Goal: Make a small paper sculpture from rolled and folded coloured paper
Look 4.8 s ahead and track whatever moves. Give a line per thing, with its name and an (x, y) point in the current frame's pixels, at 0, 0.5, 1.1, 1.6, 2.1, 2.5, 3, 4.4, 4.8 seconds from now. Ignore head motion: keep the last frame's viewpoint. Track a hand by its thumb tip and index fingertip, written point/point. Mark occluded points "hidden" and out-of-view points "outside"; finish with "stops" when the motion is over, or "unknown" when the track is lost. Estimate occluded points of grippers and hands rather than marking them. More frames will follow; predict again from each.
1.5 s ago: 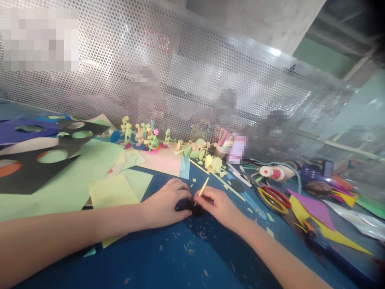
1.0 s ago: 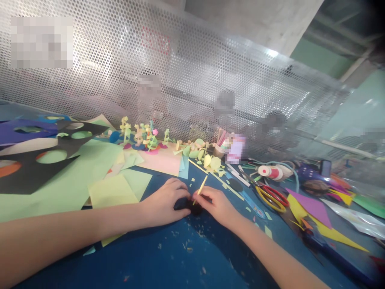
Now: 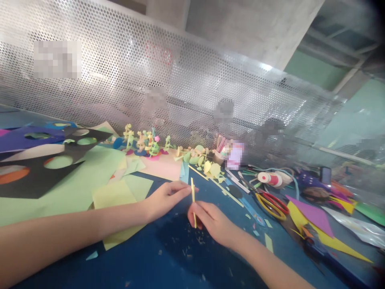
left hand: (191, 190)/(198, 193) (194, 193)/(195, 195) (192, 191)/(190, 195) (190, 187)/(186, 193) (192, 193)/(193, 198) (190, 189)/(195, 196) (193, 192)/(194, 195) (196, 198)/(197, 198) (195, 201)/(196, 200)
right hand: (193, 203)/(193, 226) (192, 204)/(191, 228) (191, 205)/(192, 228) (191, 204)/(190, 212) (190, 207)/(185, 213) (190, 205)/(185, 211) (195, 200)/(192, 200) (202, 189)/(198, 190) (197, 196)/(197, 198)

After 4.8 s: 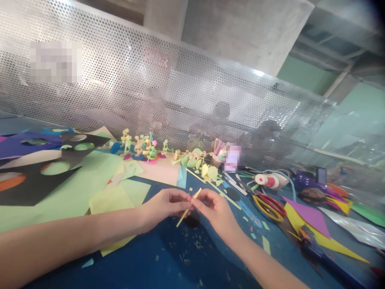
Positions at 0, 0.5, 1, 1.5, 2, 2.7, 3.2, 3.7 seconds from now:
rolled yellow paper stick: (189, 207) (191, 208) (191, 209) (188, 212) (187, 211) (196, 200) (195, 202) (198, 202)
left hand: (192, 205)/(193, 204) (194, 207)/(197, 208) (194, 205)/(199, 210) (193, 203)/(195, 208) (194, 207)/(195, 209) (191, 212)/(193, 211) (193, 214)/(194, 212) (195, 214)/(195, 215)
right hand: (194, 199)/(194, 202) (195, 197)/(194, 200) (198, 196)/(194, 198) (195, 200)/(193, 203) (196, 198)/(190, 199) (197, 196)/(191, 198) (197, 197)/(191, 200) (255, 216)/(250, 219)

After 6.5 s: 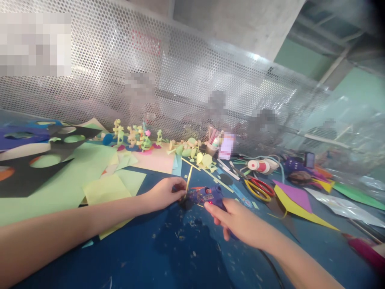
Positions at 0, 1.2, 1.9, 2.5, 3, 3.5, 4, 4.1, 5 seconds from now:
blue hot glue gun: (208, 198) (222, 192) (255, 199) (319, 196) (294, 223) (283, 223) stops
right hand: (206, 201)/(215, 218) (219, 195)/(229, 216) (249, 203)/(249, 224) (298, 197)/(296, 216) (294, 227)/(293, 217) (257, 203)/(255, 198) (190, 190)/(189, 191) (189, 190)/(188, 192) (188, 193)/(188, 195)

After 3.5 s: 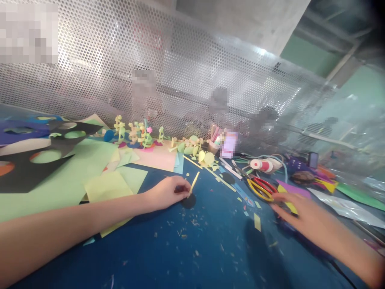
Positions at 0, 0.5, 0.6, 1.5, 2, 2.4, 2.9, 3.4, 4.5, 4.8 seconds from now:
rolled yellow paper stick: (194, 185) (193, 183) (193, 184) (193, 184) (191, 184) (185, 182) (190, 184) (194, 186) stops
left hand: (187, 194)/(188, 196) (187, 195)/(189, 195) (187, 194)/(189, 194) (182, 186)/(187, 189) (183, 188)/(188, 191) (181, 189)/(187, 192) stops
right hand: (261, 203)/(258, 198) (192, 188)/(191, 190) (192, 189)/(190, 191) (190, 192)/(190, 194) (190, 191)/(189, 192) (191, 190)/(188, 186) (190, 192)/(191, 183) (192, 191)/(191, 193) (190, 194)/(188, 195) (189, 194)/(187, 194)

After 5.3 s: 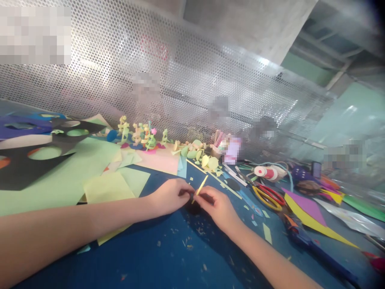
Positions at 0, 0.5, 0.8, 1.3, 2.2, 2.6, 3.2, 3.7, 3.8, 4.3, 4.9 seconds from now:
large light green paper sheet: (67, 175) (67, 175) (67, 175) (67, 175) (67, 175) (67, 175) (67, 175) (67, 175) (67, 175) (67, 175) (67, 189)
left hand: (186, 195)/(196, 197) (186, 195)/(196, 196) (186, 195)/(195, 196) (187, 195)/(196, 197) (185, 181)/(195, 181) (187, 181)/(194, 181) (168, 156)/(166, 162) (133, 133)/(134, 139) (121, 133)/(120, 138) (99, 144)/(95, 139) (100, 150)/(103, 138)
right hand: (196, 197)/(195, 198) (196, 196)/(194, 198) (196, 196)/(194, 198) (196, 199)/(194, 200) (208, 187)/(201, 189) (200, 194)/(198, 191) (198, 193)/(199, 192) (208, 189)/(213, 188) (208, 189)/(213, 188) (213, 189)/(217, 191) (217, 185)/(217, 189)

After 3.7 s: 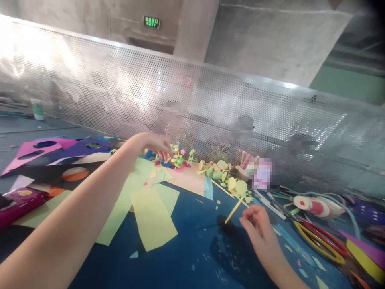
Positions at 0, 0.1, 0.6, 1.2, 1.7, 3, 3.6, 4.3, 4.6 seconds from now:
rolled yellow paper stick: (234, 210) (234, 210) (234, 210) (234, 210) (234, 210) (231, 217) (248, 199) (245, 203) (245, 203)
small black paper disc: (226, 225) (226, 225) (226, 225) (226, 225) (226, 225) (230, 224) (253, 219) (237, 216) (237, 216)
large light green paper sheet: (122, 201) (122, 201) (122, 201) (124, 198) (127, 181) (222, 160) (195, 219) (168, 220) (165, 223)
left hand: (173, 155)/(171, 159) (163, 154)/(161, 158) (146, 162)/(143, 158) (144, 166)/(146, 156) (142, 145)/(145, 142) (178, 119)/(176, 118) (169, 183)/(176, 180) (156, 180)/(162, 171) (157, 179)/(160, 177)
right hand: (242, 215)/(247, 215) (242, 215)/(247, 216) (248, 216)/(252, 219) (251, 212)/(252, 217) (247, 212)/(248, 215) (231, 229)/(233, 219) (246, 225)/(245, 213) (267, 216)/(264, 222) (276, 212)/(271, 214)

